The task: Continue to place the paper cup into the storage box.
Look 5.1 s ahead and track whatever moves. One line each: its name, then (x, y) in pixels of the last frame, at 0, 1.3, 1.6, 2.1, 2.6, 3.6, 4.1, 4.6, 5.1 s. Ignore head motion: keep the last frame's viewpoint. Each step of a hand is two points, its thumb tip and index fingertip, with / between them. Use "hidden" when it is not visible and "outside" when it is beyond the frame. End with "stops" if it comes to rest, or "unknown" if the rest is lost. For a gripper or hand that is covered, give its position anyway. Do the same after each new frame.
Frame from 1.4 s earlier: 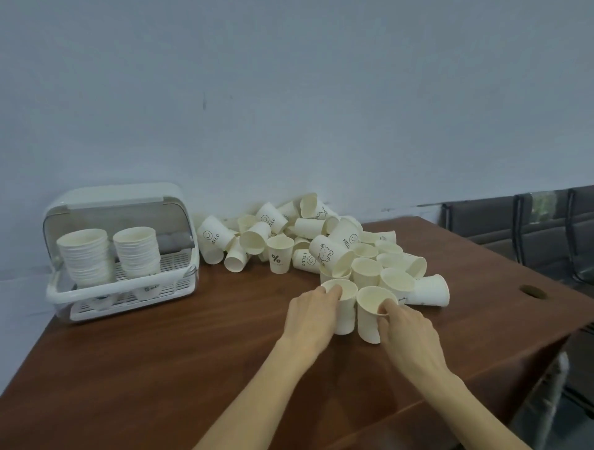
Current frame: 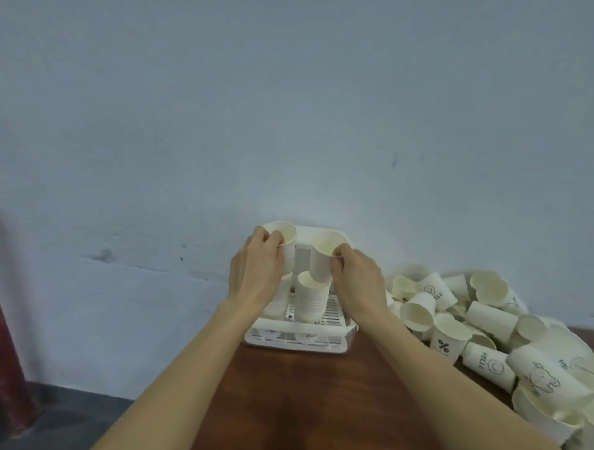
white paper cup: (419, 312) (419, 312) (420, 309) (419, 302) (312, 244) hidden hidden hidden hidden
paper cup with percent sign: (448, 339) (448, 339) (450, 336) (455, 344) (354, 266) (314, 281) hidden hidden hidden
paper cup with smiley print: (379, 293) (379, 293) (379, 293) (379, 293) (379, 293) (379, 293) (382, 296) (380, 294) (374, 276)
white paper cup: (395, 323) (395, 323) (395, 323) (395, 323) (395, 323) (395, 323) (395, 323) (393, 323) (397, 307)
left hand: (276, 244)/(277, 242) (390, 335)/(397, 320) (430, 329)/(425, 327) (416, 308)/(415, 312) (309, 252)/(307, 254) (291, 284)/(292, 269) (379, 309)/(371, 287) (368, 295)/(370, 290) (376, 274)/(373, 274)
right hand: (339, 254)/(337, 258) (446, 348)/(453, 321) (456, 353)/(453, 342) (458, 357)/(458, 357) (362, 276)/(359, 274) (343, 304)/(335, 271) (409, 315)/(414, 310) (397, 321)/(405, 311) (405, 302)/(404, 304)

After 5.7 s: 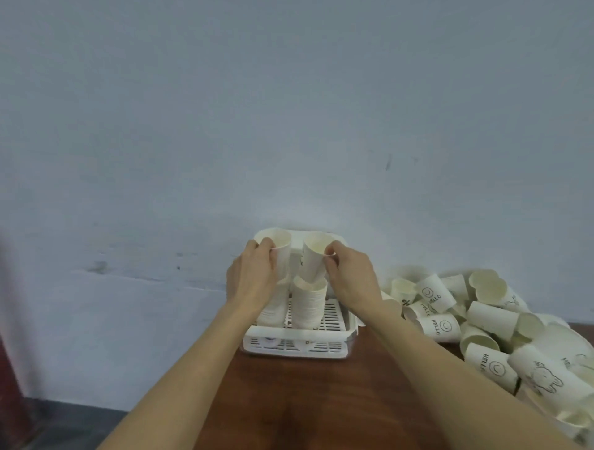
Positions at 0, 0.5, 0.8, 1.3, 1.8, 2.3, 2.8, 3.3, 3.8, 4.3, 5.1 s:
paper cup with smiley print: (276, 254) (277, 255) (271, 268) (276, 271) (255, 260) (255, 256) (264, 253) (281, 263) (285, 278) hidden hidden
white paper cup: (316, 256) (307, 285) hidden hidden hidden hidden hidden hidden hidden hidden hidden
stack of paper cups: (274, 304) (274, 304) (274, 304) (274, 304) (276, 290) (273, 292) (275, 298) (282, 305) (285, 299) (280, 296) (284, 294)
stack of paper cups: (308, 303) (308, 303) (308, 300) (315, 299) (325, 297) (325, 297) (325, 297) (325, 297) (323, 298) (312, 299) (315, 296)
left hand: (271, 246)/(269, 248) (264, 259)/(268, 256) (261, 267)/(263, 267) (267, 271)/(269, 272) (249, 263)/(249, 265) (247, 252)/(246, 253) (256, 244)/(254, 246) (272, 256)/(272, 260) (288, 297)/(277, 281) (287, 306)/(275, 276) (282, 292)/(278, 272)
right hand: (331, 256)/(326, 254) (332, 294)/(325, 298) (326, 309)/(319, 284) (327, 293)/(329, 289) (278, 307)/(281, 298) (259, 306)/(273, 301) (273, 331)/(278, 318) (293, 311)/(294, 309) (333, 302)/(336, 271) (314, 299)/(320, 288) (320, 298)/(326, 274)

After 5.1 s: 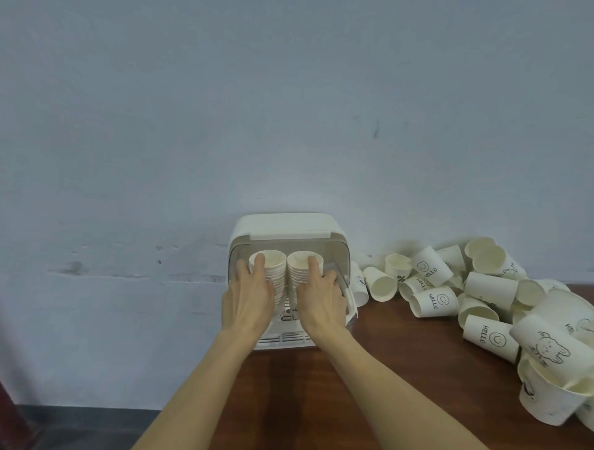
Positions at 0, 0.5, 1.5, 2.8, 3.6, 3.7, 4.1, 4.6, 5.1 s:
paper cup with bear drawing: (550, 349) (550, 349) (556, 340) (268, 231) (266, 250) (269, 259) hidden hidden hidden
white paper cup: hidden outside outside (319, 236) (305, 261) (309, 262) hidden hidden hidden
stack of paper cups: (269, 282) (270, 290) (270, 290) (270, 290) (270, 290) (270, 290) (270, 283) (267, 280) (264, 269)
stack of paper cups: (303, 281) (306, 285) (306, 285) (306, 285) (306, 285) (306, 285) (305, 283) (304, 280) (296, 268)
left hand: (267, 280)/(261, 259) (415, 324)/(418, 299) (532, 367)/(542, 345) (249, 244)/(248, 241) (240, 260)/(251, 245) (244, 269)/(254, 256) (272, 278)/(258, 254) (289, 295)/(263, 289) (279, 276)/(253, 268)
right hand: (309, 283)/(314, 257) (446, 324)/(451, 298) outside (335, 239)/(334, 242) (322, 272)/(320, 273) (323, 276)/(321, 274) (328, 290)/(325, 261) (294, 306)/(308, 290) (287, 279)/(304, 261)

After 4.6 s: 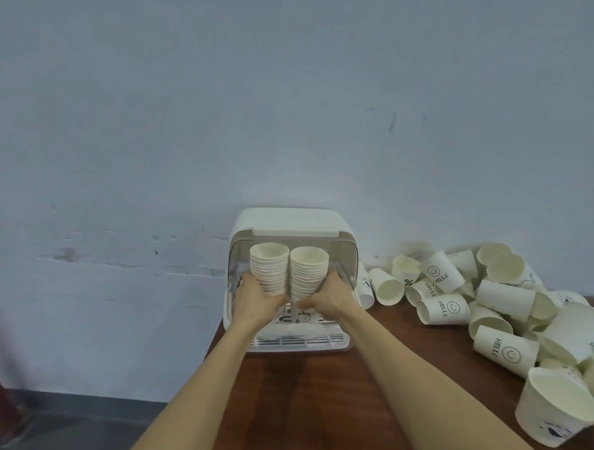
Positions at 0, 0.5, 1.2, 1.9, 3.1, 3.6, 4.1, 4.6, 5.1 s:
stack of paper cups: (269, 278) (266, 266) stops
stack of paper cups: (308, 280) (300, 267) (299, 271) (300, 271) stops
paper cup with blue logo: (554, 410) (554, 410) (554, 410) (554, 410) (554, 410) (545, 403) (486, 393) (314, 312) (259, 300)
white paper cup: outside outside outside outside outside outside outside (399, 322) (304, 298)
left hand: (293, 297)/(264, 288) (282, 274)/(255, 265) (284, 279)/(265, 269) (287, 284)/(258, 269) (336, 337)/(334, 315) (572, 431)/(573, 399) (512, 409)/(507, 412) (312, 321)/(312, 320) (254, 302)/(253, 304)
right hand: (297, 308)/(313, 292) (290, 278)/(308, 259) (286, 277)/(304, 260) (294, 287)/(316, 267) (376, 323)/(369, 306) outside outside (413, 332)/(411, 336) (316, 307)/(312, 307)

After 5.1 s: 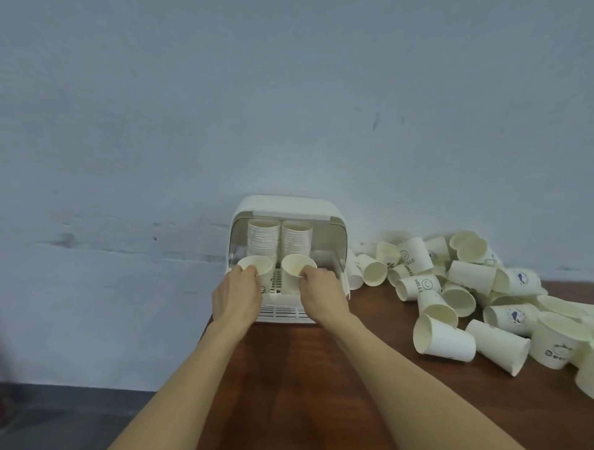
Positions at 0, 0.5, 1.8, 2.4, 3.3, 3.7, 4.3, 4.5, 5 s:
paper cup with blue logo: (257, 274) (249, 281) (253, 288) (253, 288) (253, 288) (253, 288) (253, 288) (253, 288) hidden
white paper cup: (297, 273) (293, 281) (292, 287) (292, 287) (292, 287) (292, 287) (292, 287) (292, 287) hidden
paper cup with smiley print: (444, 339) (444, 339) (402, 337) (348, 287) (254, 260) (252, 278) hidden hidden hidden
white paper cup: (498, 346) (498, 346) (502, 341) (432, 295) (299, 275) (296, 278) hidden hidden hidden
left hand: (253, 272)/(252, 276) (256, 285)/(254, 278) (439, 353)/(445, 364) (366, 299)/(370, 297) (235, 259)/(241, 254) (244, 280)/(247, 279) (358, 312)/(361, 301) (408, 335)/(410, 322) (469, 330)/(444, 327)
right hand: (309, 277)/(305, 278) (305, 297)/(303, 286) (513, 364)/(514, 357) (440, 299)/(427, 296) (311, 282)/(308, 283) (310, 295)/(306, 284) (407, 326)/(402, 310) (480, 339)/(474, 322) (564, 346)/(580, 318)

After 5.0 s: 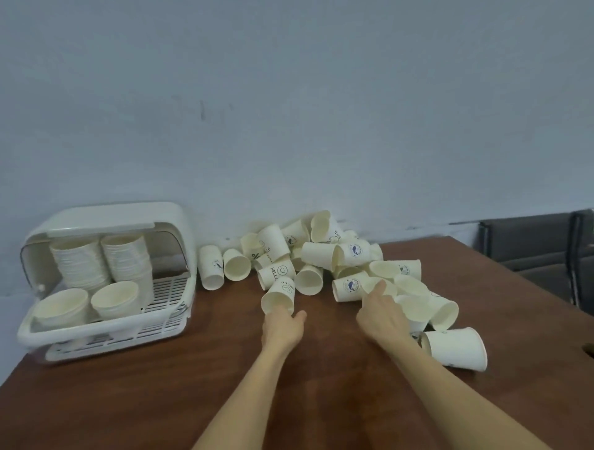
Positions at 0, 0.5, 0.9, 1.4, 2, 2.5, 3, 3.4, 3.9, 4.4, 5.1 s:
paper cup with smiley print: (279, 296) (285, 296) (285, 290) (213, 272) (56, 269) (64, 298) hidden hidden hidden hidden hidden
paper cup with black lettering: (377, 294) (359, 304) (336, 298) (256, 282) (122, 262) (121, 296) hidden hidden hidden hidden hidden
paper cup with smiley print: (236, 264) (236, 264) (236, 264) (236, 264) (236, 264) (236, 264) (236, 264) (236, 264) (236, 263) (244, 267) (81, 253)
paper cup with smiley print: (276, 274) (276, 274) (276, 274) (276, 274) (276, 274) (276, 274) (276, 274) (276, 274) (276, 279) (272, 285) (161, 273)
left hand: (302, 311)/(288, 311) (300, 304)/(289, 303) (292, 295)/(290, 296) (203, 278)/(204, 280) (25, 278)/(24, 281) (30, 313)/(43, 309) (91, 297)/(98, 280) (210, 292)/(217, 279) (223, 278)/(230, 265) (228, 277)/(227, 265) (50, 269)/(50, 271)
right hand: (371, 308)/(385, 280) (372, 315)/(368, 318) (346, 310)/(342, 314) (252, 287)/(255, 300) (115, 266)/(122, 276) (126, 304)/(125, 304) (152, 299)/(140, 279) (270, 285)/(274, 274) (289, 282)/(290, 284) (285, 280)/(282, 288) (165, 274)/(166, 283)

